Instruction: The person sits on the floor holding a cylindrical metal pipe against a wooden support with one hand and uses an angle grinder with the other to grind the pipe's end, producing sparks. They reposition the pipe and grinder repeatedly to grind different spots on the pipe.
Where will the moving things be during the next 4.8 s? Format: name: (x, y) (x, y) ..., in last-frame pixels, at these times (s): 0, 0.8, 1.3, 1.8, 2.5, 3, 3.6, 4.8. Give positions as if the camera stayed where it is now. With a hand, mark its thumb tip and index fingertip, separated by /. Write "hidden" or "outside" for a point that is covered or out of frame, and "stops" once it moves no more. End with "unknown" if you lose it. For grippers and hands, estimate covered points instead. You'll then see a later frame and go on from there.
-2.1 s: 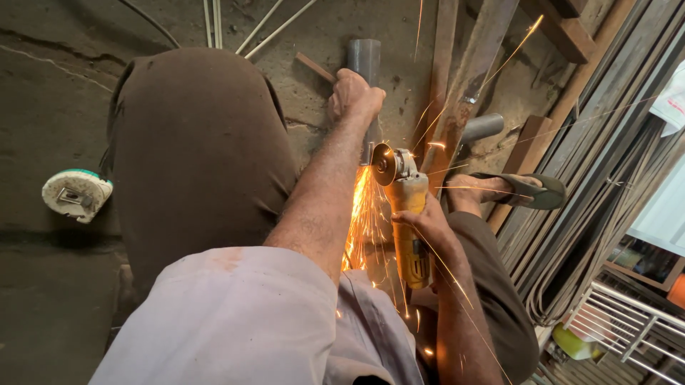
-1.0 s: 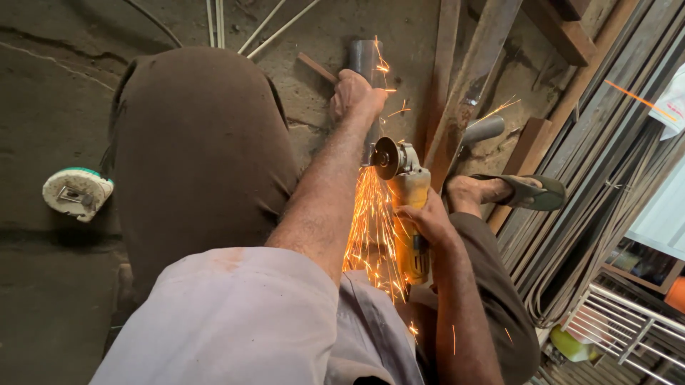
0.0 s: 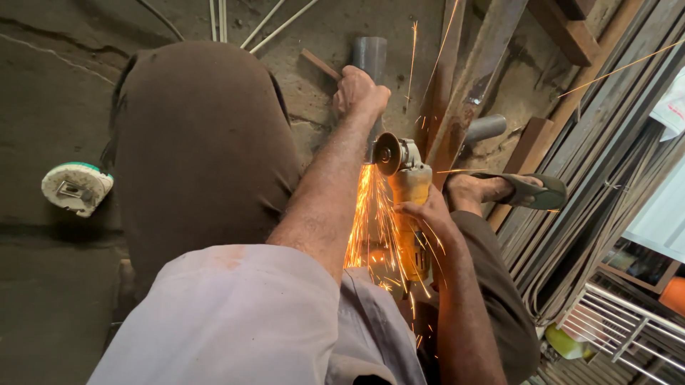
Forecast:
yellow angle grinder: (411, 202) (409, 204) (416, 209) (409, 213) (406, 216) (413, 217) (413, 217) (408, 220)
right hand: (399, 205)/(405, 181) (398, 207)/(403, 183) (405, 216)/(410, 194) (397, 220)/(404, 195) (393, 222)/(401, 197) (402, 223)/(410, 200) (403, 222)/(408, 195) (396, 225)/(403, 202)

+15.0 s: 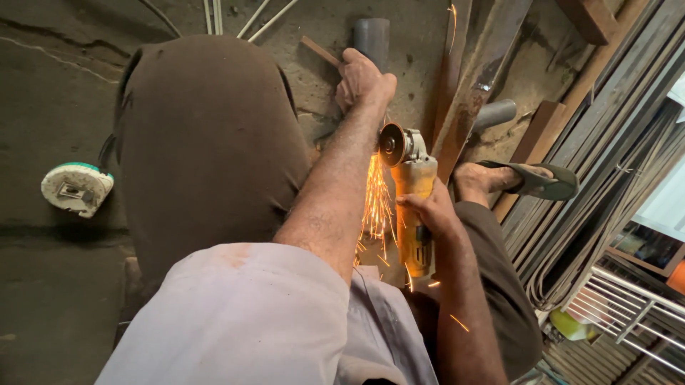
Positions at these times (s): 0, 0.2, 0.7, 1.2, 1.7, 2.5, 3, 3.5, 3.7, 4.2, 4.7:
yellow angle grinder: (414, 194) (415, 192) (416, 192) (410, 196) (418, 194) (395, 192) (402, 184) (398, 176) (405, 177) (409, 180) (413, 179)
gray metal pipe: (372, 83) (372, 84) (374, 84) (371, 84) (368, 85) (336, 84) (325, 83) (339, 94) (346, 105) (354, 112) (358, 112)
left hand: (388, 76)/(355, 55) (389, 76)/(355, 55) (388, 75)/(357, 55) (389, 74)/(356, 53) (391, 71)/(349, 48) (353, 53)/(360, 32) (306, 108)/(302, 60) (325, 127)/(320, 99) (335, 124)/(335, 103) (346, 138)/(348, 105) (346, 141)/(348, 116)
right hand: (402, 198)/(407, 175) (404, 196)/(409, 170) (404, 196)/(409, 170) (398, 202)/(403, 179) (408, 201)/(409, 179) (384, 194)/(392, 178) (390, 185)/(398, 168) (386, 180)/(397, 160) (392, 180)/(403, 161) (395, 184)/(406, 165) (399, 183)/(410, 165)

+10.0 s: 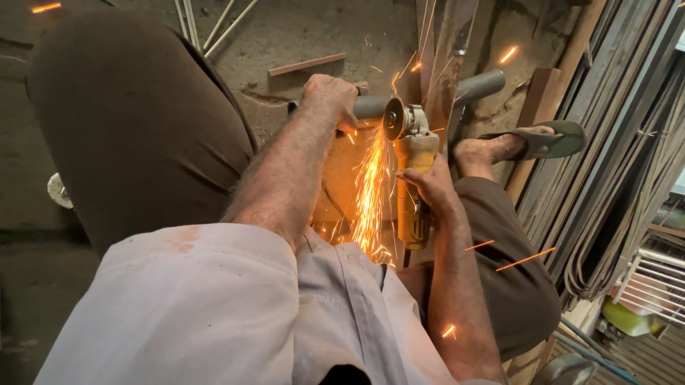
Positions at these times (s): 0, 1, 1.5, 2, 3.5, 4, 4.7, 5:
gray metal pipe: (348, 109) (346, 109) (347, 110) (351, 109) (342, 102) (340, 98) (340, 92) (346, 90)
left hand: (343, 137)/(341, 111) (340, 132)/(338, 108) (343, 134)/(341, 112) (344, 136)/(346, 110) (341, 119)/(345, 95) (332, 119)/(338, 96) (346, 54)/(306, 7) (353, 54)/(328, 16)
right hand: (402, 171)/(407, 154) (403, 174)/(414, 156) (403, 174)/(412, 157) (404, 171)/(408, 155) (412, 174)/(417, 160) (414, 174)/(421, 157) (410, 178)/(416, 152) (416, 174)/(418, 147)

